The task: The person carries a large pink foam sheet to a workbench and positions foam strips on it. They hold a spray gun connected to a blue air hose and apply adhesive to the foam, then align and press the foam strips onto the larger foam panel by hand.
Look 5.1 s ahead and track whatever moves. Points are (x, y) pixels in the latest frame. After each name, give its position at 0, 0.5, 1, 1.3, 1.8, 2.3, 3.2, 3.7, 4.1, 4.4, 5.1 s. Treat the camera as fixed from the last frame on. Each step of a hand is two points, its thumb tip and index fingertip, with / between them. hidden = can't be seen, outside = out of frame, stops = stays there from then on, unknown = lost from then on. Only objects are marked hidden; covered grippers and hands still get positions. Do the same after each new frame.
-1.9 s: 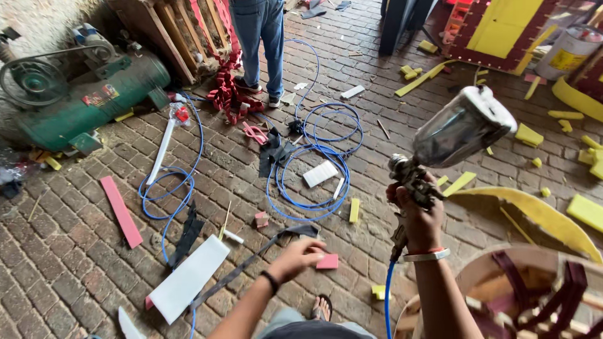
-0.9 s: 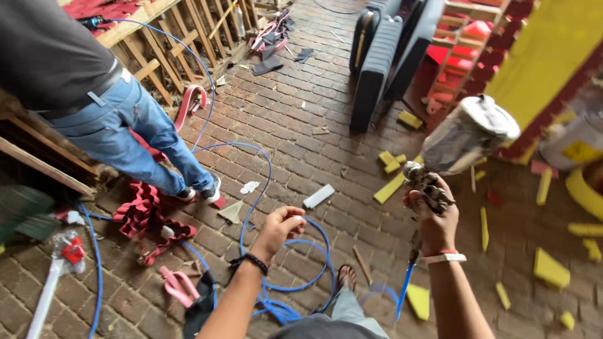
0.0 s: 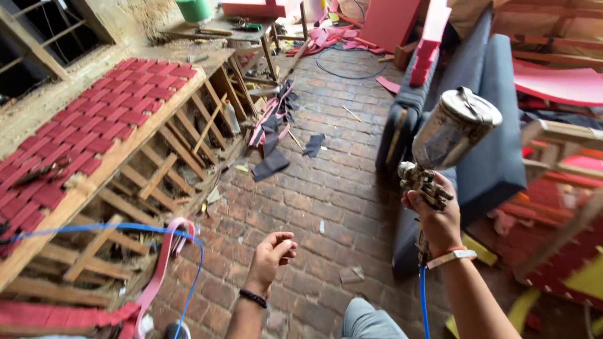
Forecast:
metal spray gun: (441, 153) (377, 22) outside outside outside outside outside outside outside outside outside
blue air hose: (423, 301) (357, 112) (330, 47) (332, 20) outside (363, 16) (317, 28) outside outside stops
left hand: (286, 241)/(291, 237) (276, 104)/(281, 107) (293, 52)/(296, 55) (335, 44)/(342, 44) (355, 26)/(353, 31) (379, 39)/(377, 46) (316, 20)/(315, 27) (322, 11)/(319, 18) (334, 3)/(330, 10) (334, 4)/(332, 9) (339, 5)/(338, 10)
right hand: (411, 192)/(422, 174) (357, 52)/(365, 43) outside outside outside outside (262, 4)/(256, 4) outside outside outside outside

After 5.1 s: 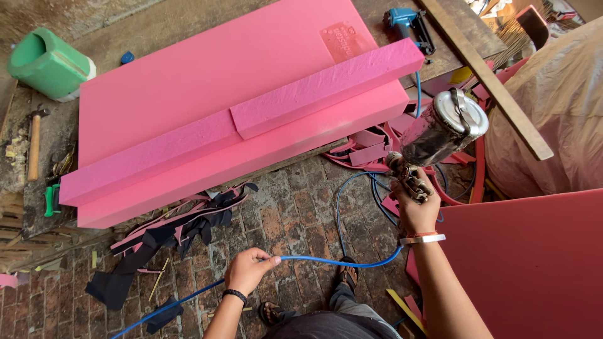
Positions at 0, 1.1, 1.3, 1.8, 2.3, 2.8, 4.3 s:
metal spray gun: (433, 146) (453, 149) (420, 152) (330, 164) (232, 192) (166, 197) (200, 215)
blue air hose: (294, 258) (311, 258) (296, 262) (235, 289) (165, 324) (116, 335) (120, 300)
left hand: (279, 260)/(270, 264) (293, 258)/(283, 261) (281, 263)/(270, 265) (225, 293)/(216, 296) (162, 326)/(154, 331) outside (128, 293)/(125, 294)
right hand: (393, 182)/(402, 167) (416, 182)/(424, 168) (387, 191)/(394, 176) (310, 204)/(313, 187) (220, 233)/(224, 214) (161, 239)/(166, 222) (178, 251)/(190, 236)

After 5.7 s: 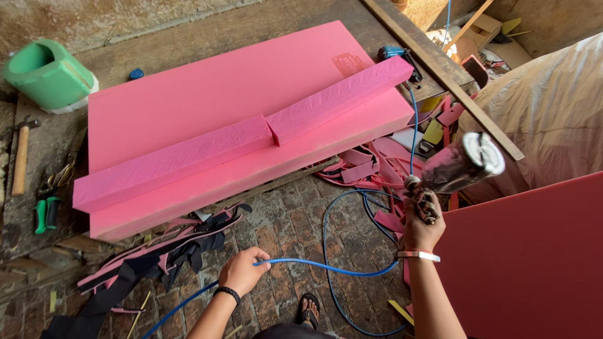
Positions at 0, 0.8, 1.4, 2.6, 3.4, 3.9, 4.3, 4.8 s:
metal spray gun: (448, 177) (212, 207) (161, 137) (123, 125) (249, 94) (310, 91) (295, 111) (203, 131)
blue air hose: (285, 261) (164, 334) (118, 308) (104, 284) (169, 241) (191, 232) (184, 242) (125, 272)
left hand: (269, 266)/(266, 260) outside (126, 314)/(122, 304) (114, 297)/(109, 291) (165, 252)/(164, 243) (184, 241)/(186, 234) (177, 249)/(180, 239) (127, 279)/(129, 266)
right hand: (407, 199)/(420, 189) (209, 251)/(212, 235) (162, 186)/(164, 167) (127, 168)/(127, 154) (240, 134)/(241, 124) (294, 128)/(297, 122) (280, 150)/(283, 147) (194, 173)/(198, 165)

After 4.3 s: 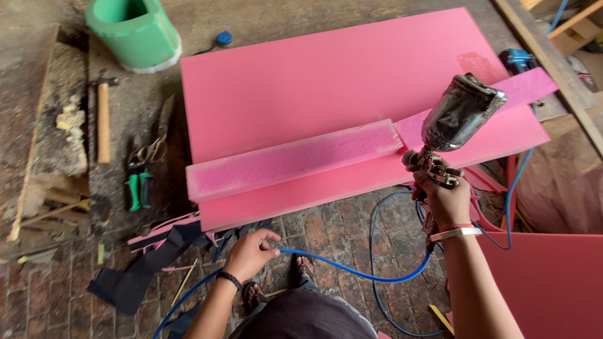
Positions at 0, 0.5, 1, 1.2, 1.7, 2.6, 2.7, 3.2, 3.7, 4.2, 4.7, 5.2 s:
metal spray gun: (448, 134) (343, 142) (295, 142) (331, 150) (464, 121) (480, 88) (498, 83) (559, 53) outside outside (554, 80) (483, 96)
blue air hose: (294, 251) (234, 273) (195, 293) (220, 288) (318, 252) (385, 218) (392, 214) (452, 193) (476, 182) (483, 190) (450, 207) (406, 227)
left hand: (278, 252)/(277, 241) (224, 274)/(222, 259) (192, 292)/(190, 277) (216, 284)/(215, 270) (300, 247)/(299, 237) (363, 225)/(359, 218) (369, 223)/(365, 216) (423, 204)/(415, 197) (444, 193)/(435, 187) (452, 200)/(443, 191) (421, 215)/(413, 205) (379, 234)/(372, 222)
right hand: (417, 174)/(417, 169) (325, 186)/(326, 176) (280, 193)/(284, 171) (312, 199)/(314, 185) (433, 169)/(432, 158) (466, 132)/(464, 119) (480, 125)/(478, 112) (538, 94)/(533, 85) (578, 77)/(575, 73) (584, 99)/(581, 92) (537, 124)/(531, 116) (477, 140)/(467, 127)

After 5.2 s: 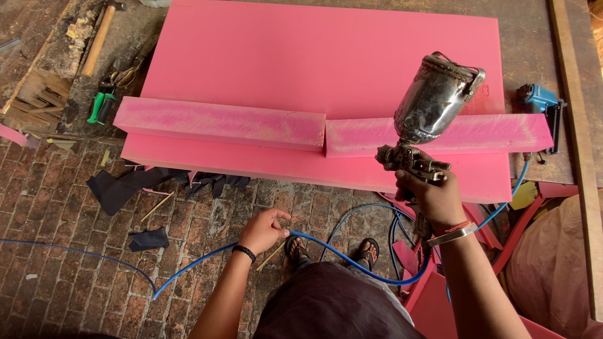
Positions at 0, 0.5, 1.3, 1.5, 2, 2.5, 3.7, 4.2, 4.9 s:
metal spray gun: (426, 124) (505, 129) outside outside (457, 116) (414, 146) (379, 137) (417, 133) (535, 206)
blue air hose: (301, 234) (326, 224) (407, 230) (407, 229) (281, 259) (250, 245) (324, 259) (339, 254) (313, 248)
pink foam strip: (220, 123) (220, 123) (220, 123) (220, 123) (220, 123) (213, 128) (205, 126) stops
pink foam strip: (452, 134) (452, 134) (452, 134) (452, 134) (452, 134) (452, 134) (452, 134) (452, 134) (424, 105)
left hand: (287, 232)/(288, 219) (310, 223)/(312, 210) (381, 226)/(382, 214) (380, 226)/(380, 212) (286, 176)/(281, 139) (262, 163)/(300, 116) (309, 261)/(301, 249) (311, 219)/(304, 203) (361, 118)/(386, 64)
right hand: (400, 172)/(401, 155) (455, 175)/(460, 160) outside (583, 177)/(578, 162) (434, 168)/(430, 145) (387, 194)/(385, 176) (372, 189)/(366, 173) (397, 186)/(393, 166) (474, 238)/(479, 220)

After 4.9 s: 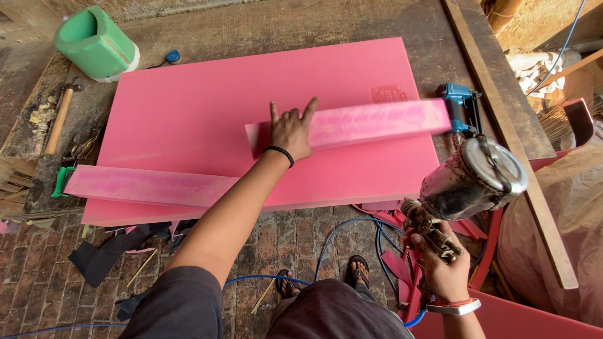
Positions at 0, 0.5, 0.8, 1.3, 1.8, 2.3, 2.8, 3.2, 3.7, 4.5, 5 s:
metal spray gun: (457, 196) (448, 200) (442, 232) (423, 257) (194, 197) outside (16, 137) (46, 118) (78, 119) (20, 121) (20, 121)
blue air hose: (273, 277) (284, 277) (282, 270) (273, 279) (180, 264) (146, 256) (139, 288) (112, 297) (123, 293) (162, 288) (162, 288)
pink foam strip: (155, 186) (155, 186) (155, 186) (155, 186) (155, 186) (155, 186) (155, 186) (155, 186) (155, 186) (163, 199) (121, 221)
pink foam strip: (351, 126) (327, 122) stops
left hand: (304, 147)/(313, 98) (319, 170)/(293, 148) (294, 201)/(290, 191) (274, 224)/(275, 218) (228, 271)/(221, 238) (30, 253)/(33, 244) (36, 183)/(40, 182) (67, 152)/(69, 158) (99, 157)/(96, 153) (147, 207)/(141, 172) (83, 204)/(108, 196)
right hand: (415, 236)/(418, 219) (408, 239)/(413, 226) (397, 262)/(403, 248) (388, 275)/(400, 257) (194, 249)/(209, 210) (100, 227)/(101, 213) (84, 179)/(87, 172) (96, 162)/(100, 157) (94, 178)/(107, 171) (93, 328)/(116, 314) (150, 261)/(188, 244)

